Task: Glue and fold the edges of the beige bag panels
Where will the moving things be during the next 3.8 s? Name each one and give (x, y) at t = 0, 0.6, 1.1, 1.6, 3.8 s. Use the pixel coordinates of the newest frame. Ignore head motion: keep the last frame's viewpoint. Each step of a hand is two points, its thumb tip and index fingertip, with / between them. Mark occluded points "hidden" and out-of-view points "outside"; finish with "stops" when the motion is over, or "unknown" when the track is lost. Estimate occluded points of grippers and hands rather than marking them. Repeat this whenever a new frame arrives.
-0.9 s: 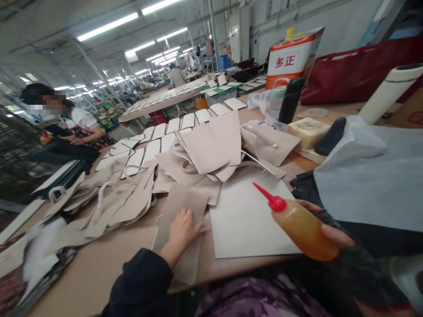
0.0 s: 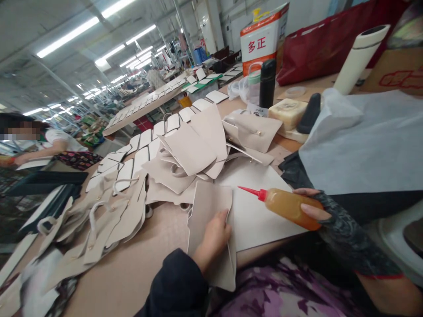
glue squeeze bottle with red nozzle: (292, 208) (261, 200) (256, 190) (261, 207) (271, 191)
beige bag panel: (213, 231) (213, 227) (213, 226) (213, 227) (212, 240)
left hand: (223, 223)/(226, 208) (223, 209)/(228, 205) (225, 208)/(228, 204) (225, 208)/(227, 204) (200, 223)/(197, 214)
right hand: (303, 202)/(298, 192) (265, 193)/(265, 188) (260, 183)/(259, 180) (265, 196)/(263, 193) (275, 207)/(285, 192)

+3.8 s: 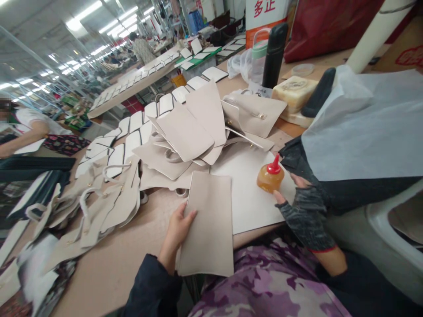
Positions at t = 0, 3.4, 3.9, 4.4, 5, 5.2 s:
glue squeeze bottle with red nozzle: (270, 177) hidden (279, 201) (293, 194) (267, 178) (265, 179)
beige bag panel: (208, 224) (258, 86) stops
beige bag panel: (99, 220) (98, 184) (206, 199) stops
left hand: (196, 209)/(193, 200) (83, 253)/(89, 236) (219, 214)/(218, 206) (224, 195)/(226, 194) (223, 193)/(226, 190) (223, 193)/(227, 190)

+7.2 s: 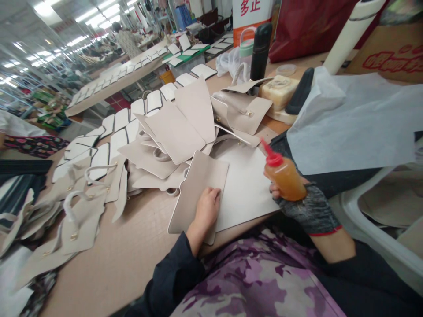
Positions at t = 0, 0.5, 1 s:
glue squeeze bottle with red nozzle: (286, 178) (267, 179) (264, 172)
left hand: (218, 196)/(223, 192) (209, 215)/(218, 205) (184, 204)/(185, 206)
right hand: (293, 177)/(274, 183) (279, 177)/(256, 176) (268, 185)/(277, 167)

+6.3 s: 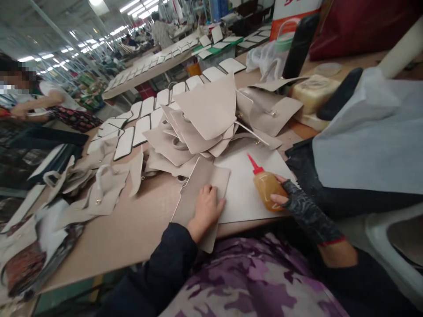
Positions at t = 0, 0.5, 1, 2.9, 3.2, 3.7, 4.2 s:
glue squeeze bottle with red nozzle: (270, 189) (290, 189) (278, 191) (274, 188) (255, 179) (254, 170) (256, 186)
left hand: (224, 200)/(218, 190) (223, 198)/(221, 187) (221, 199)/(220, 192) (218, 189)/(223, 190) stops
right hand: (273, 194)/(273, 175) (299, 183)/(294, 176) (287, 185)/(283, 180) (284, 174)/(281, 171) (263, 170)/(265, 166) (258, 163)/(260, 158) (262, 178)/(262, 172)

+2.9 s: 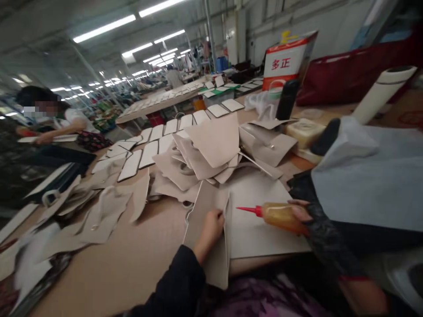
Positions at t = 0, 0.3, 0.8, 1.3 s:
glue squeeze bottle with red nozzle: (284, 217) (265, 207) (263, 197) (266, 214)
beige bag panel: (208, 232) (209, 226) (210, 223) (211, 223)
right hand: (292, 203)/(289, 200) (272, 198)/(273, 193) (266, 190)/(267, 185) (271, 206)/(270, 200)

